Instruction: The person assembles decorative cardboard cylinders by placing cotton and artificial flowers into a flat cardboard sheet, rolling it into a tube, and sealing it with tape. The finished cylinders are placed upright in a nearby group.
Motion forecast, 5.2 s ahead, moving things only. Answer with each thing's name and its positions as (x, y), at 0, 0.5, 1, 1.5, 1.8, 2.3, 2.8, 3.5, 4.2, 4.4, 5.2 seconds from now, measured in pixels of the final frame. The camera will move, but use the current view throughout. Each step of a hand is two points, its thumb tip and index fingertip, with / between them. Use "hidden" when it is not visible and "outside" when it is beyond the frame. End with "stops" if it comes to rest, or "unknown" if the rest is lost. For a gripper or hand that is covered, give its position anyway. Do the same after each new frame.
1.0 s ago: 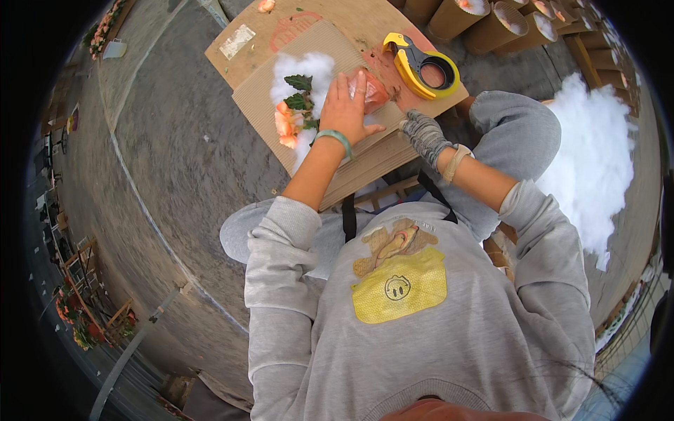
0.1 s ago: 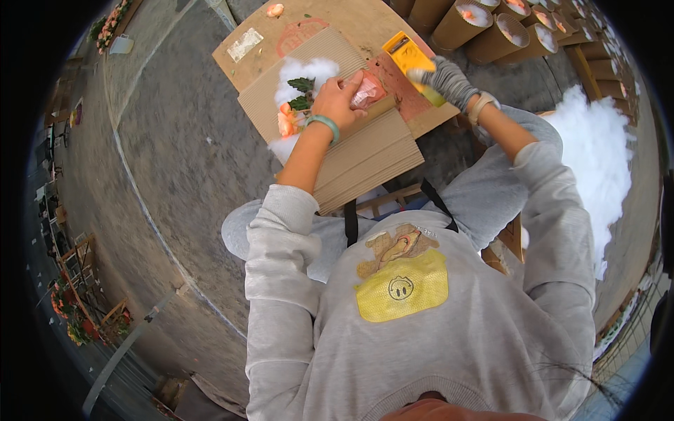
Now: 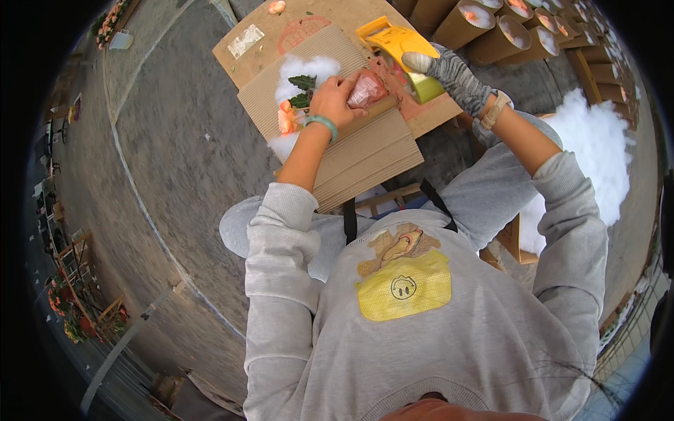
yellow tape dispenser: (405, 56) (391, 131) (431, 67) stops
corrugated cardboard sheet: (316, 99) (315, 96) (315, 94) (312, 109) (313, 120) (323, 126) (322, 131) (312, 120) (308, 103) (305, 102) (327, 108)
peach flowers with wrapped base: (321, 100) (320, 91) (324, 103) (322, 108) (326, 114) (332, 122) (324, 114) hidden hidden hidden hidden
white cotton wad: (303, 75) (303, 75) (303, 75) (303, 75) (317, 81) (314, 97) (319, 102) (277, 79) hidden hidden hidden
left hand: (362, 114)/(351, 71) (357, 100)/(344, 74) (365, 116)/(352, 88) (365, 115)/(349, 103) (327, 57)/(328, 57) (339, 91)/(331, 75) (350, 72)/(342, 89) (332, 104)/(324, 93) (261, 100)/(255, 110) (262, 98)/(256, 111) (342, 113)/(322, 89)
right hand: (404, 66)/(405, 68) (392, 157)/(400, 142) (370, 72)/(368, 59) (366, 103)/(357, 83) (341, 91)/(343, 80) (371, 125)/(349, 90) (371, 121)/(345, 90) (339, 96)/(334, 75) (313, 57)/(325, 55) (308, 54)/(314, 47) (410, 76)/(424, 70)

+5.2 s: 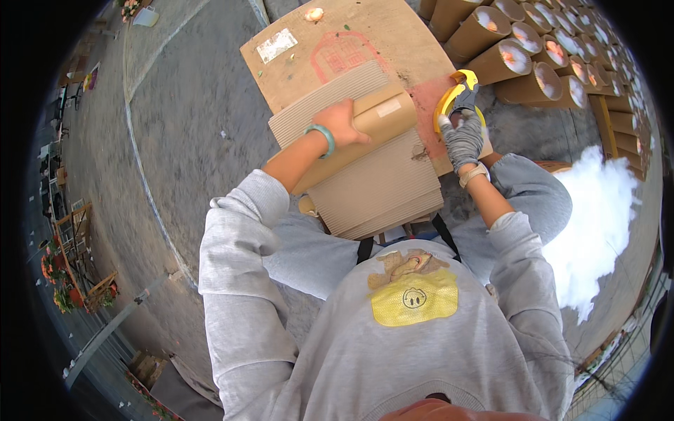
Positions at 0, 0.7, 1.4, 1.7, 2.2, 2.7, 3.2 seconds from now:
yellow tape dispenser: (458, 104) (402, 151) (399, 98) (409, 180) (448, 124) stops
corrugated cardboard sheet: (353, 133) (340, 141) (355, 170) (349, 142) (356, 153) (572, 116) (507, 95)
left hand: (367, 141)/(350, 112) (363, 142)/(345, 111) (378, 180)/(379, 141) (365, 149)/(359, 107) (365, 122)/(364, 116) (468, 191)/(473, 182) (371, 231)/(373, 229)
right hand: (439, 114)/(454, 109) (412, 179)/(413, 155) (433, 76)/(387, 84) (405, 199)/(405, 186) (428, 190)/(433, 157) (604, 152)/(597, 141) (524, 93)/(528, 99)

